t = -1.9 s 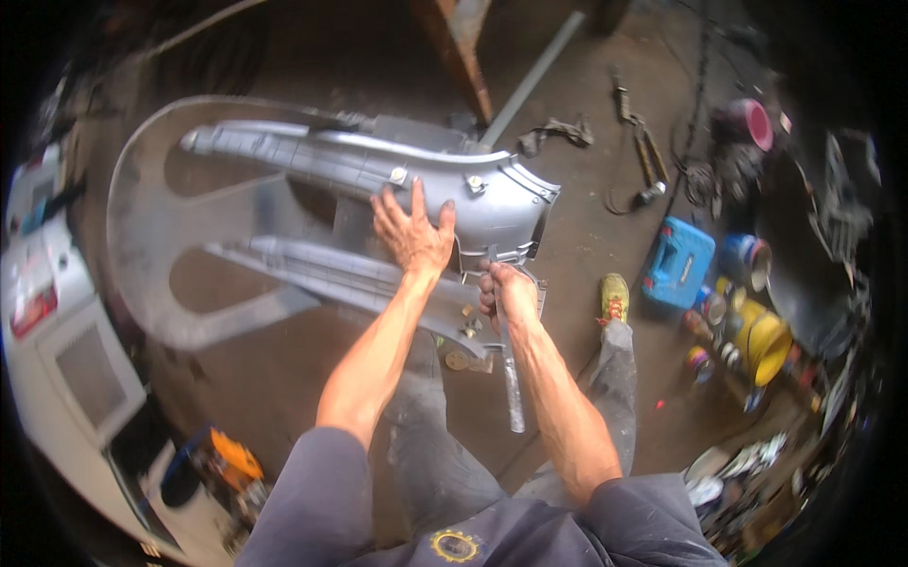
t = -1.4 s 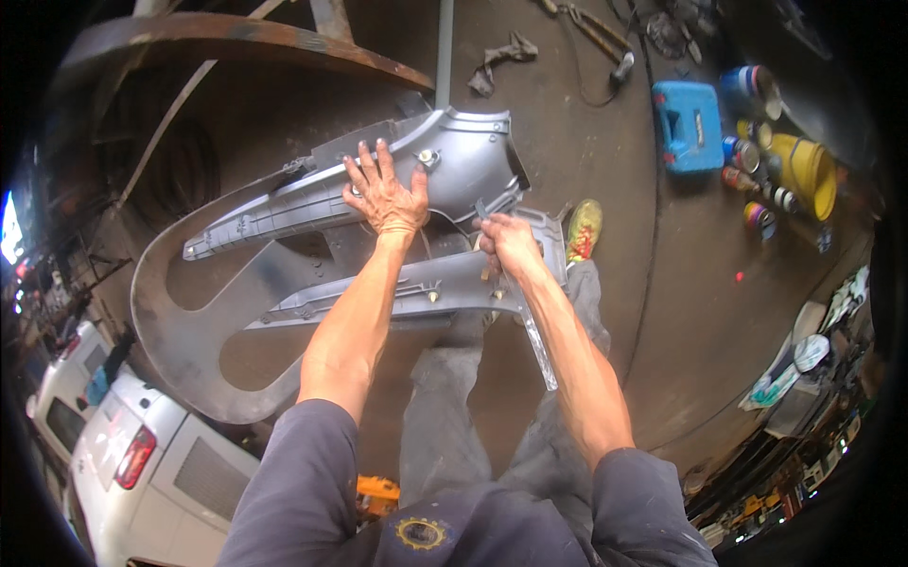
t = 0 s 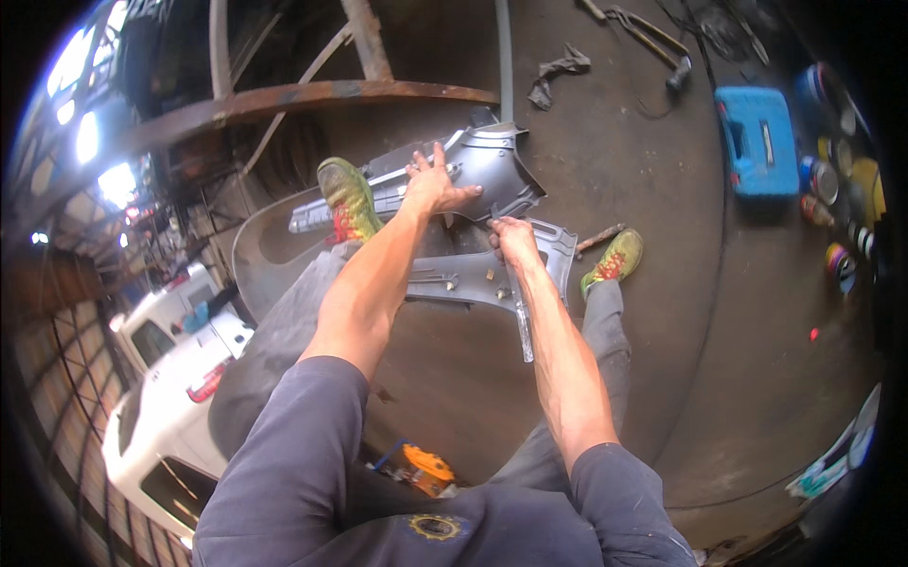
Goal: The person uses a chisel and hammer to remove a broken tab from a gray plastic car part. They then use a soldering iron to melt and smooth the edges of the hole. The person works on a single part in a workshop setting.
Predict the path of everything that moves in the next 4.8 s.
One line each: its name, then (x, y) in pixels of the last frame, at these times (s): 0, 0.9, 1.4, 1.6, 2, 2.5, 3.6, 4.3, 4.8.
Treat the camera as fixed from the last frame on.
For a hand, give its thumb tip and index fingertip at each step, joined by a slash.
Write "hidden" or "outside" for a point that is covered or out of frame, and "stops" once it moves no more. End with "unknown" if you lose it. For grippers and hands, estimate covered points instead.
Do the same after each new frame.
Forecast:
gray plastic car pillar trim: (443, 177) (464, 191) (461, 188) (476, 196) (477, 173) (475, 171) (461, 188) stops
long flat metal blade: (516, 301) (500, 306) (477, 301) (487, 301) (491, 302) (476, 286) (464, 267) (473, 260) (464, 258)
left hand: (476, 192)/(431, 145) (518, 179)/(515, 173) (516, 177)/(514, 174) (523, 164)/(534, 149) (481, 189)/(467, 131) (477, 191)/(468, 133) (514, 191)/(510, 176) stops

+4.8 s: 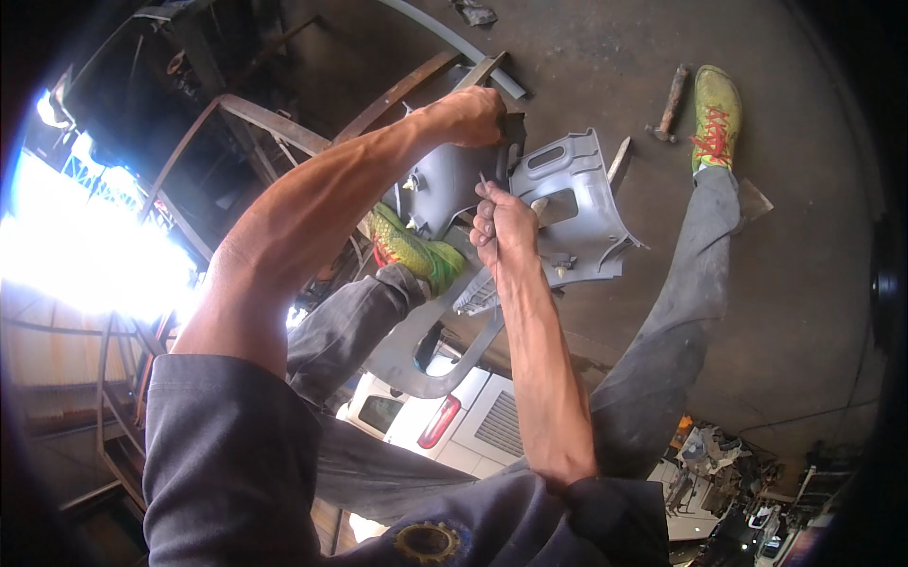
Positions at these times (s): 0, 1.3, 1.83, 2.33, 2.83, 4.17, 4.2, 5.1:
left hand: (498, 138)/(493, 123) (489, 140)/(485, 127) (488, 136)/(492, 129) (490, 138)/(492, 127) (480, 139)/(483, 126) stops

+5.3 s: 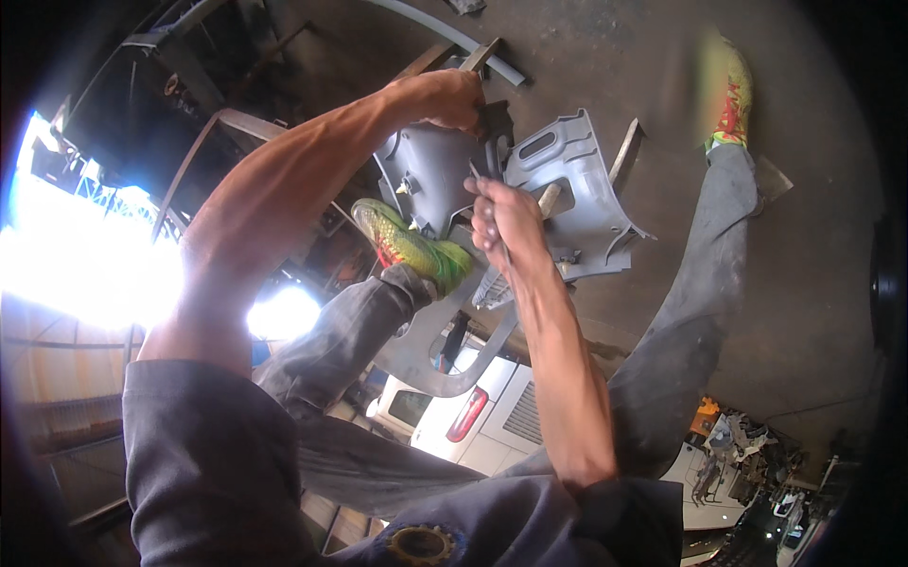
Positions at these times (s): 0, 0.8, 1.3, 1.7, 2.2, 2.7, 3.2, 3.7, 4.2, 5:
long flat metal blade: (504, 252) (513, 267) (499, 242) (499, 238) (510, 259) (508, 258) (496, 240) (517, 265) (538, 337) (557, 285)
left hand: (471, 132)/(469, 120) (473, 135)/(470, 119) (470, 131)/(467, 116) (471, 131)/(467, 116) (470, 133)/(461, 120) (476, 136)/(471, 121) (474, 132)/(470, 119) (474, 133)/(469, 118) (481, 128)/(470, 115) (411, 129)/(411, 80)
right hand: (482, 183)/(470, 189) (486, 190)/(475, 198) (478, 171)/(466, 178) (478, 168)/(469, 175) (487, 186)/(475, 192) (482, 180)/(472, 188) (475, 168)/(465, 176) (484, 188)/(477, 195) (517, 294)/(499, 293) (553, 300)/(558, 255)

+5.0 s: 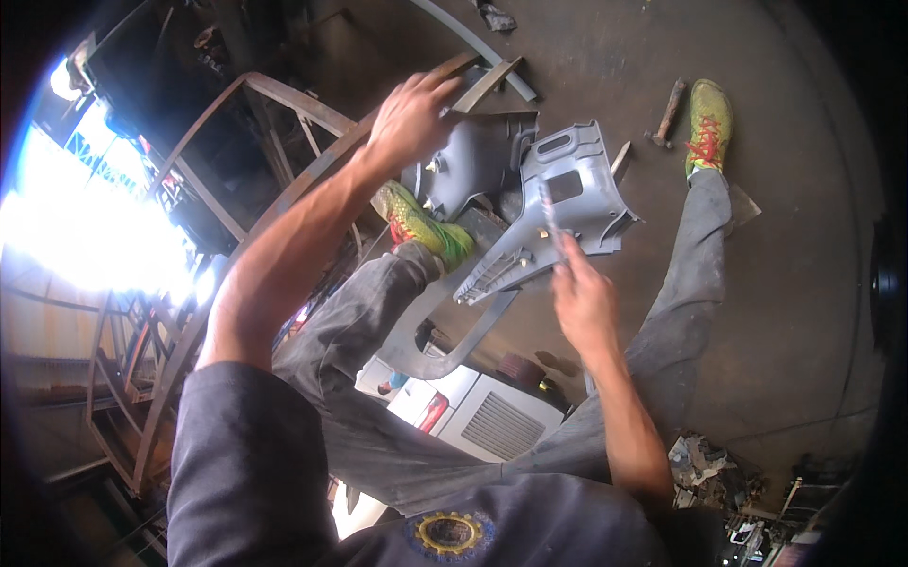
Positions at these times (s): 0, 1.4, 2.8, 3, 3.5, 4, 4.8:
long flat metal blade: (563, 255) (513, 227) (505, 193) (499, 178) (503, 191) (531, 223) (824, 301)
left hand: (454, 114)/(464, 75) (500, 144)/(499, 128) (506, 137)/(499, 128) (504, 131)/(494, 124) (506, 137)/(502, 127) (508, 129)/(498, 127) (253, 282)/(261, 272)
right hand: (560, 267)/(565, 231) (512, 244)/(514, 215) (508, 215)/(508, 190) (498, 204)/(499, 177) (509, 218)/(509, 194) (537, 267)/(535, 229) (824, 332)/(825, 323)

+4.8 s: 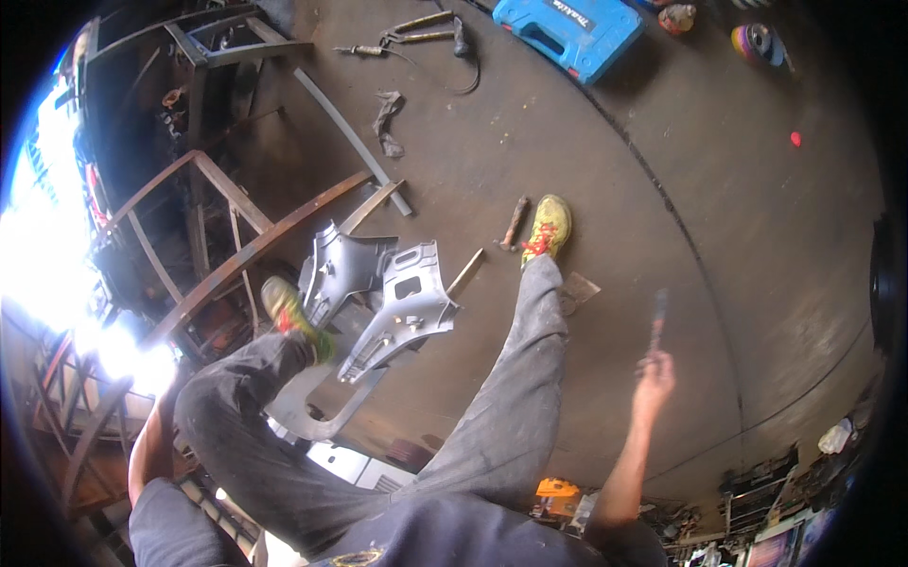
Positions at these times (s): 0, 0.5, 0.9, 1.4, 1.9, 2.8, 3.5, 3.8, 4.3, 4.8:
gray plastic car pillar trim: (340, 269) (340, 269) (340, 269) (340, 269) (340, 269) (339, 267) (340, 277) (322, 300) (400, 284) (433, 300)
long flat metal blade: (655, 340) (751, 302) (816, 266) (549, 112) (499, 120) hidden (461, 210) (461, 210) hidden hidden
left hand: (189, 337)/(194, 330) (359, 342)/(357, 326) (559, 391)/(557, 381) (567, 298)/(569, 287) (510, 215)/(501, 204) (433, 263)/(411, 285) (406, 284)/(390, 302) (340, 322)/(343, 299) (385, 288)/(367, 278) (409, 312)/(393, 291)
right hand: (649, 361)/(648, 354) (674, 469)/(676, 460) (805, 282)/(800, 272) (518, 147)/(505, 143) (480, 131)/(476, 120) (366, 231)/(362, 238) (355, 247)/(344, 238) (326, 286)/(325, 283) (408, 227)/(391, 236) (450, 245)/(414, 259)

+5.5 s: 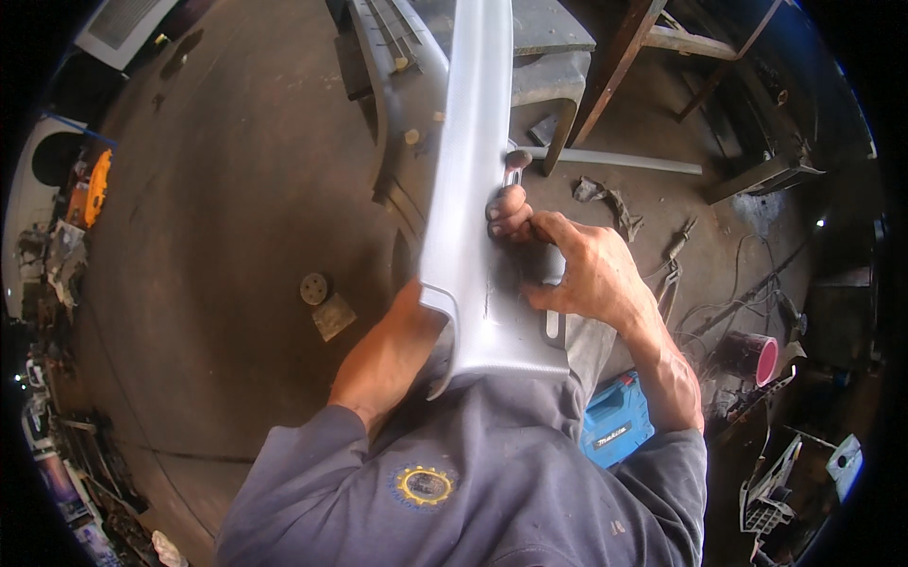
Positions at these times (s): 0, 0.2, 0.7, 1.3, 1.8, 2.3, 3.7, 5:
left hand: (464, 156)/(526, 160) (457, 154)/(519, 154) (466, 161)/(518, 157) (442, 168)/(518, 160) (469, 170)/(521, 168) (472, 180)/(532, 166) (471, 171)/(501, 192) (472, 189)/(528, 173)
right hand: (537, 285)/(534, 230) (535, 280)/(529, 225) (539, 279)/(536, 223) (488, 318)/(482, 295) (501, 313)/(489, 293) (490, 331)/(485, 314) (495, 284)/(495, 270) (492, 309)/(486, 292)

